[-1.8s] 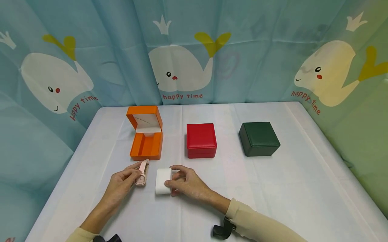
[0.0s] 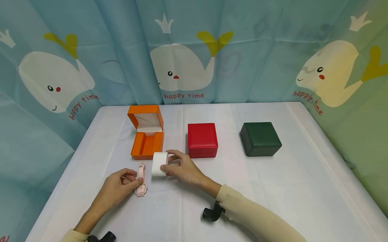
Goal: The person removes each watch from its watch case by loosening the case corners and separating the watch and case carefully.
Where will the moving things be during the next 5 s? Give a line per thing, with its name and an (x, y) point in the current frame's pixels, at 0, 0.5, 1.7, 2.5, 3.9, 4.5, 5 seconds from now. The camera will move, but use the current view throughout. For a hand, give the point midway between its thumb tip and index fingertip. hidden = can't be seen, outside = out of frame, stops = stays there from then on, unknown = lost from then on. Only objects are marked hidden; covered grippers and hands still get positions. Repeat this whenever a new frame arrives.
bare white watch cushion: (159, 164) (157, 157) (145, 140) (143, 141) (147, 142) stops
left hand: (140, 178) (141, 164) (137, 154) (138, 156) (141, 154) stops
right hand: (163, 160) (160, 153) (148, 138) (145, 139) (148, 138) (147, 142) (148, 141)

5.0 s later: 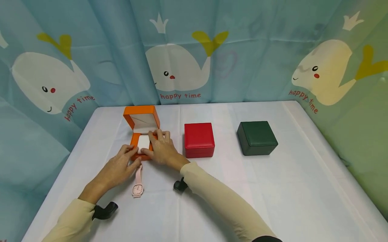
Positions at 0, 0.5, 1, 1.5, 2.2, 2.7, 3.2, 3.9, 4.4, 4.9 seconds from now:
left hand: (138, 155) (138, 154) (132, 138) (131, 109) (140, 95) (150, 105) (149, 113) (149, 118) (148, 121) (147, 124)
right hand: (144, 142) (147, 144) (151, 151) (152, 157) stops

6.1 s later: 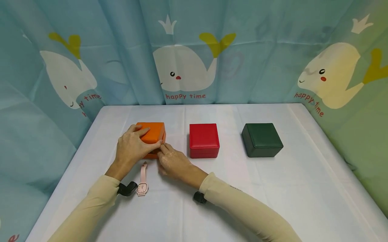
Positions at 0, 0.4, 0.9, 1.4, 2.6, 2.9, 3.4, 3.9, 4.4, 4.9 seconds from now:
left hand: (153, 134) (153, 137) (154, 140) (154, 143) (161, 147) (180, 149) (191, 150) (196, 148) stops
right hand: (159, 161) (161, 163) (167, 172) (168, 172) (183, 174) (196, 154) (208, 139) stops

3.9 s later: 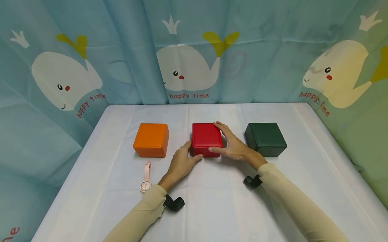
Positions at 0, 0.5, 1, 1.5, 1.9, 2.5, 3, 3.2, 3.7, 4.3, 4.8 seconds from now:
right hand: (212, 136) (212, 137) (211, 137) (211, 135) (211, 134) (211, 131) (211, 128) (211, 127) (210, 122) (209, 118) (209, 113)

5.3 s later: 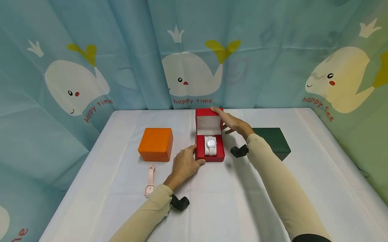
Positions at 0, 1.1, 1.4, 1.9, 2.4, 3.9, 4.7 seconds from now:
left hand: (200, 153) (198, 151) (198, 153) (204, 164) stops
right hand: (212, 112) (215, 109) (209, 132) (208, 144) (210, 145) (210, 146) (208, 148)

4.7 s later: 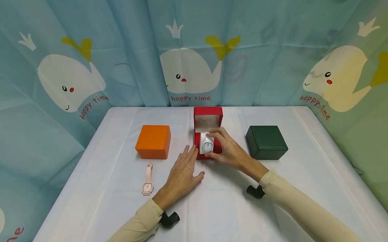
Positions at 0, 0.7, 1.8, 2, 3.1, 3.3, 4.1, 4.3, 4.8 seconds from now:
white watch with cushion: (207, 144) (205, 154) (205, 172) (205, 172) (206, 177) (206, 180) (206, 181) (205, 177) (207, 173)
left hand: (200, 161) (196, 158) (203, 173) (203, 174) (202, 177) (203, 180) (202, 180) (202, 177) (203, 174)
right hand: (206, 146) (204, 157) (203, 176) (202, 176) (209, 168) (208, 171) (208, 174) (207, 174) (202, 176)

